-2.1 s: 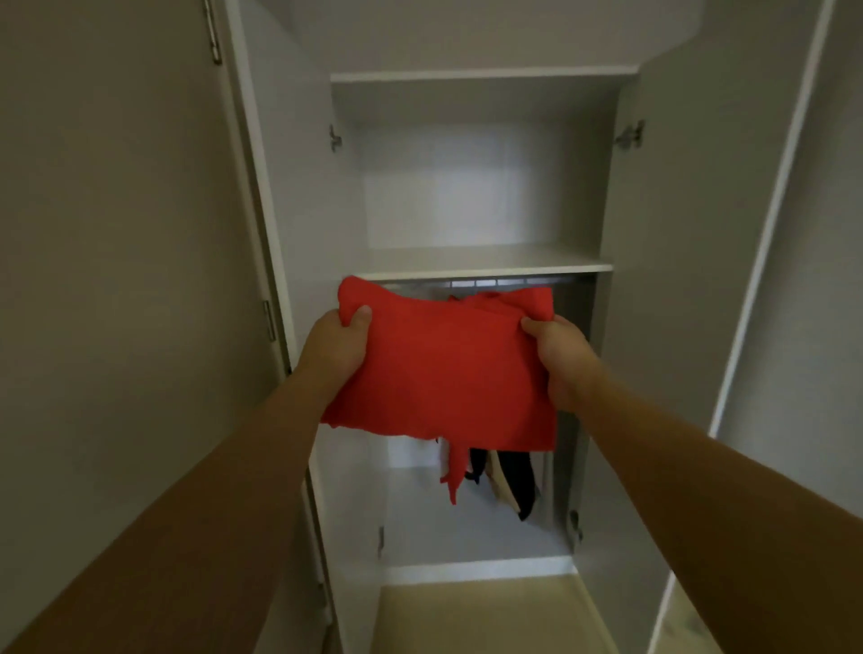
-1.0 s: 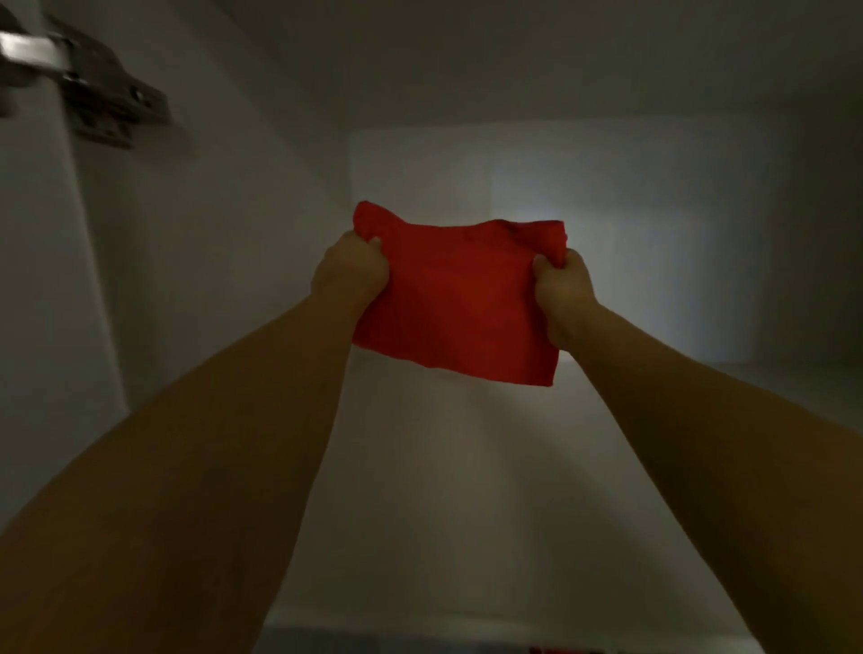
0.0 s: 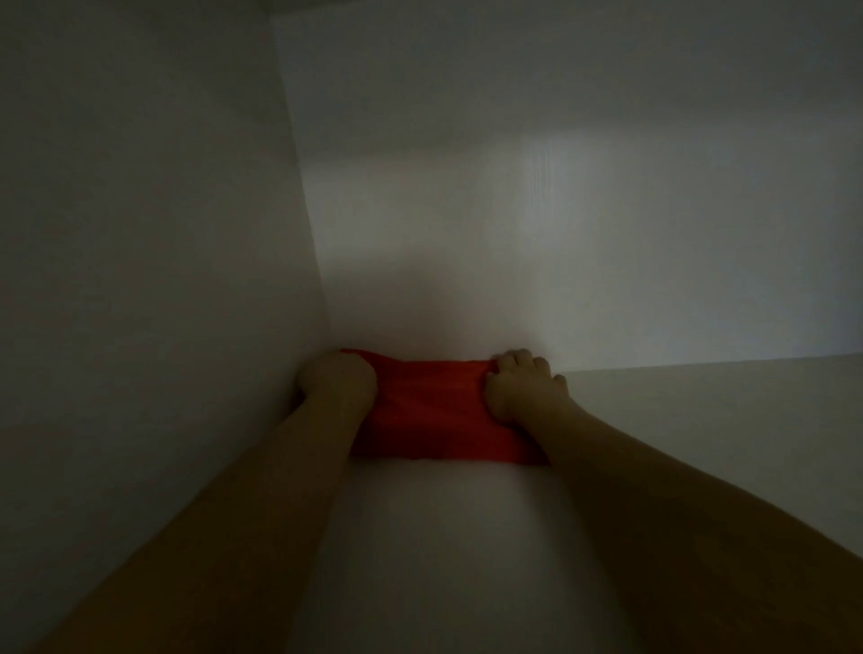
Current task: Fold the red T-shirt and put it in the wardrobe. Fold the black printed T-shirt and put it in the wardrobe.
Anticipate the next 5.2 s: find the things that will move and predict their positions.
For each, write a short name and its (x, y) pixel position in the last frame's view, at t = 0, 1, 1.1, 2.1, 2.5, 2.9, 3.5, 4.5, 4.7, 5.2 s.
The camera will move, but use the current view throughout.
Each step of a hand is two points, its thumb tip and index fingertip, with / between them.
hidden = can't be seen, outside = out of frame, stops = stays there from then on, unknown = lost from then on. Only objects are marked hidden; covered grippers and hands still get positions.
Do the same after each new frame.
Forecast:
red T-shirt: (438, 409) (445, 474) (445, 474) hidden hidden hidden hidden hidden hidden hidden
left hand: (352, 378)/(346, 370) (778, 314)/(734, 295) outside unknown
right hand: (492, 374)/(499, 356) outside outside unknown

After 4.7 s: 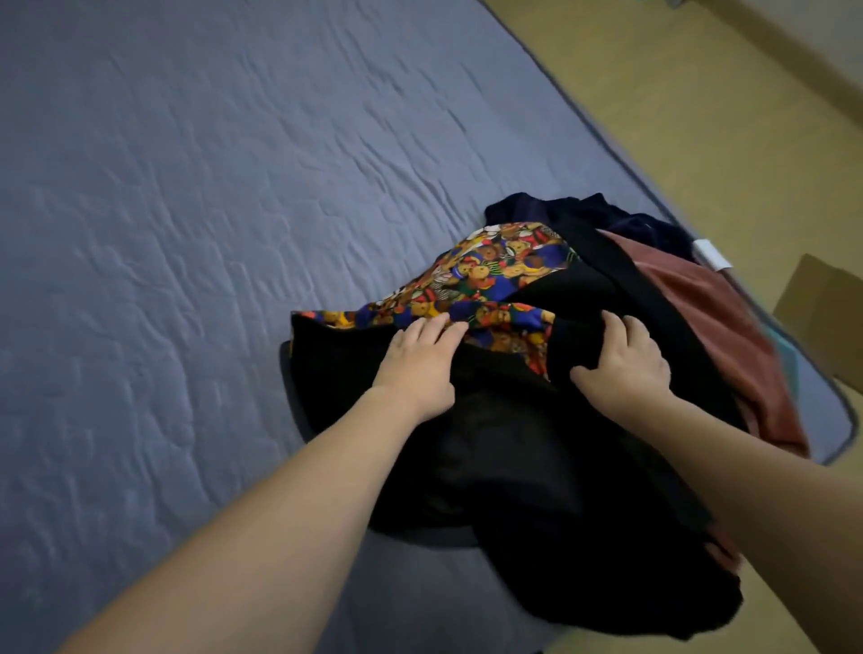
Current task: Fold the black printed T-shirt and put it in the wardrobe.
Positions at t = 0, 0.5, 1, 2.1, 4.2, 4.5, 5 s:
black shirt with teddy bear print: (526, 418) (529, 415) (439, 437) (273, 508) (238, 484) (226, 486) (154, 517)
left hand: (442, 380)/(460, 318) (397, 448)/(399, 441) (139, 574)/(187, 557) outside outside outside outside
right hand: (572, 366)/(610, 308) (514, 365)/(525, 360) (297, 574)/(318, 569) (130, 465)/(107, 396) (270, 541)/(308, 501) (72, 615)/(84, 577) (50, 643)/(64, 607)

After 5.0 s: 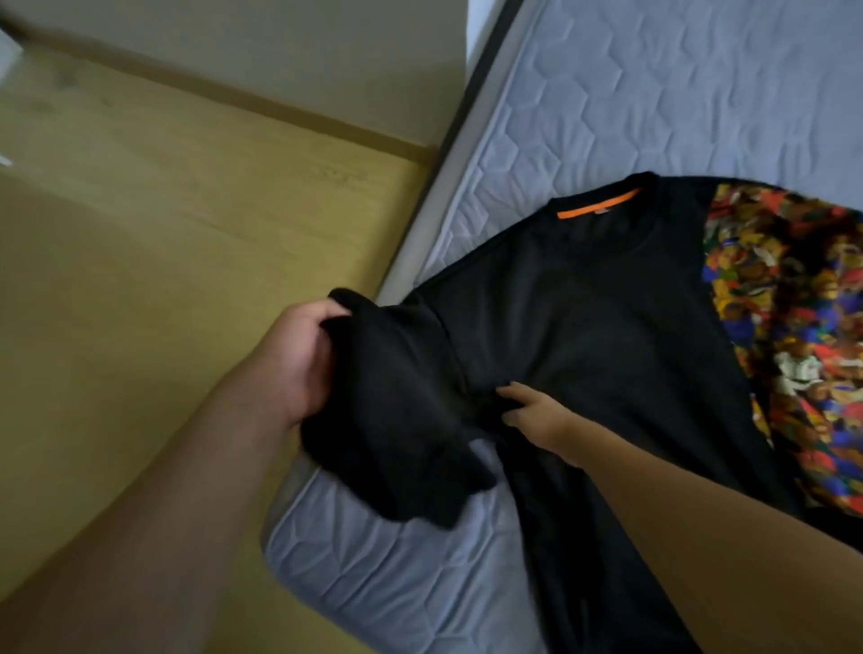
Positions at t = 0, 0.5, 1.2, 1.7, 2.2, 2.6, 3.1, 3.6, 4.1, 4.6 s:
black shirt with teddy bear print: (634, 405) (666, 416) (638, 425) (629, 429) (636, 447) (654, 454) (647, 451) (633, 418) (630, 388) (580, 391)
left hand: (356, 317)/(386, 324) (506, 322)/(451, 328) (544, 595)/(540, 593) (537, 616)/(516, 617) (674, 530)/(640, 483) (783, 467)/(739, 444) (516, 365)/(522, 380) (652, 394)/(629, 362) (534, 326)/(509, 342) (507, 315)/(477, 313)
right hand: (503, 420)/(501, 392) (661, 334)/(653, 339) (750, 593)/(809, 578) (782, 614)/outside outside outside (743, 351)/(765, 298) (764, 276)/(759, 248) (756, 200)/(774, 201) (620, 274)/(621, 237)

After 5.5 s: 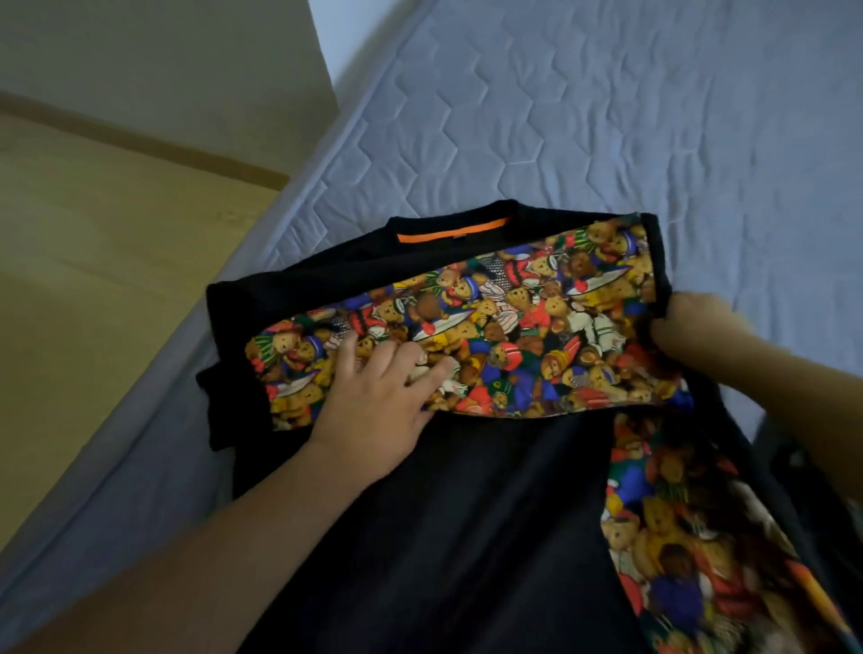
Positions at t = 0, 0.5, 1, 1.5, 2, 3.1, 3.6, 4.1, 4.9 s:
black shirt with teddy bear print: (472, 452) (459, 443) (458, 447) (466, 451) (465, 449) (463, 424) (457, 423) (468, 465) (548, 612)
left hand: (425, 421)/(440, 362) (384, 306)/(349, 302) (397, 270)/(381, 230) (392, 327)/(415, 294) (394, 352)/(377, 352) (306, 274)/(288, 292) (405, 337)/(385, 289) (420, 370)/(399, 309) outside
right hand: (655, 326)/(671, 329) (472, 275)/(506, 260) (522, 233)/(528, 186) (529, 290)/(523, 275) (532, 333)/(538, 297) (479, 311)/(477, 263) (522, 294)/(549, 247) (562, 340)/(589, 295) outside

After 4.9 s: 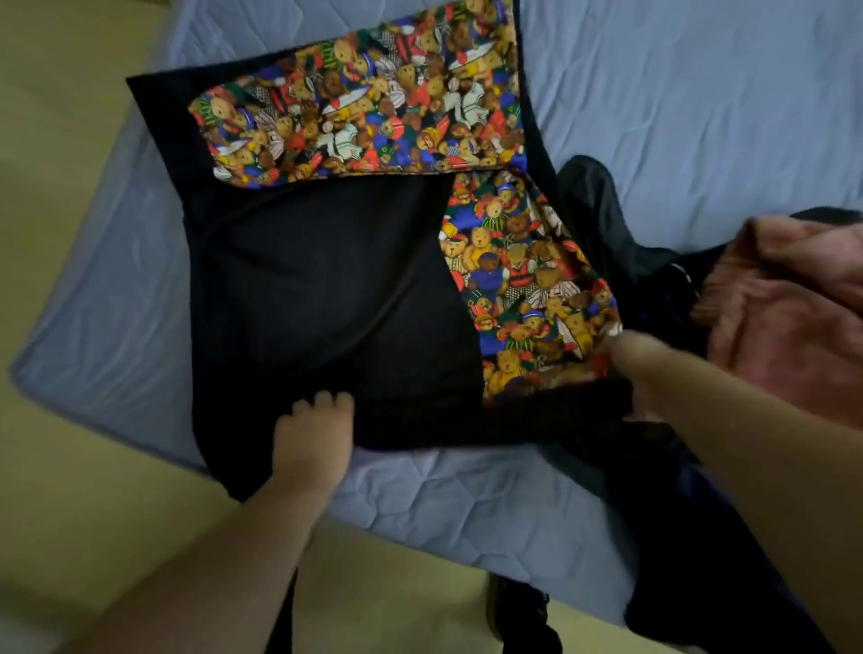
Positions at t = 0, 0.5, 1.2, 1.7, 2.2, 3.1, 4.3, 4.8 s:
black shirt with teddy bear print: (378, 263) (339, 140) (346, 164) (361, 162) (357, 158) (277, 200) (359, 190) (361, 208)
left hand: (336, 433)/(336, 421) (183, 44)/outside (149, 114)/(134, 144) (199, 150)/(206, 166) (167, 95)/(181, 122) (26, 186)/(41, 228) (334, 51)/(329, 42) (309, 90)/(291, 126)
right hand: (589, 354)/(571, 361) outside/(503, 19) (450, 67)/(497, 36) (317, 143)/(320, 102) (224, 310)/(237, 249) (99, 295)/(103, 292) (450, 218)/(474, 255) (453, 161)/(461, 189)

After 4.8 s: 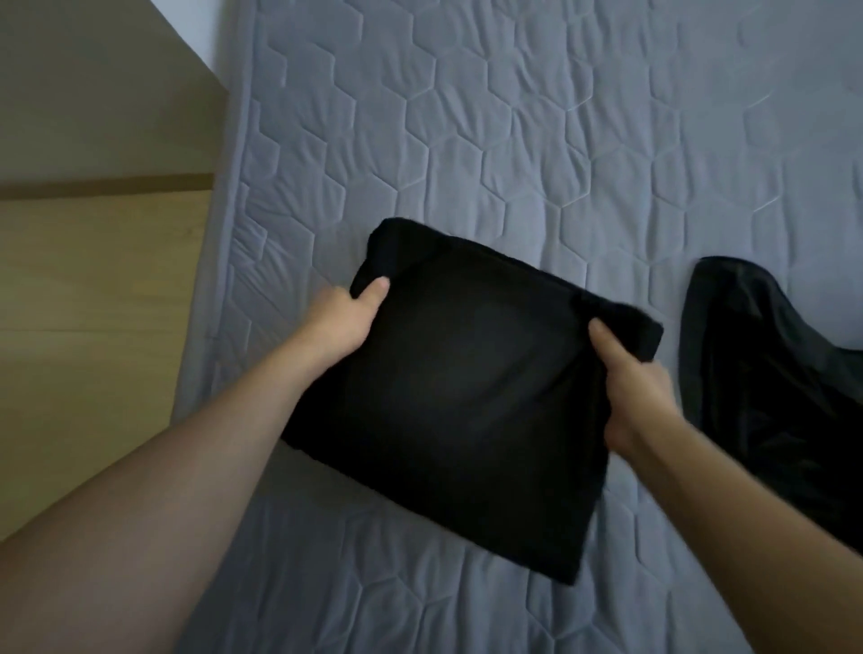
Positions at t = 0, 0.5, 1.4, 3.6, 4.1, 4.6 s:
black shirt with teddy bear print: (472, 391) (478, 374) (468, 373) hidden hidden hidden
left hand: (381, 276)/(360, 309) (426, 320)/(410, 271) (368, 326)/(353, 342) unknown
right hand: (580, 320)/(585, 337) (529, 340)/(539, 291) (572, 329)/(596, 343) unknown

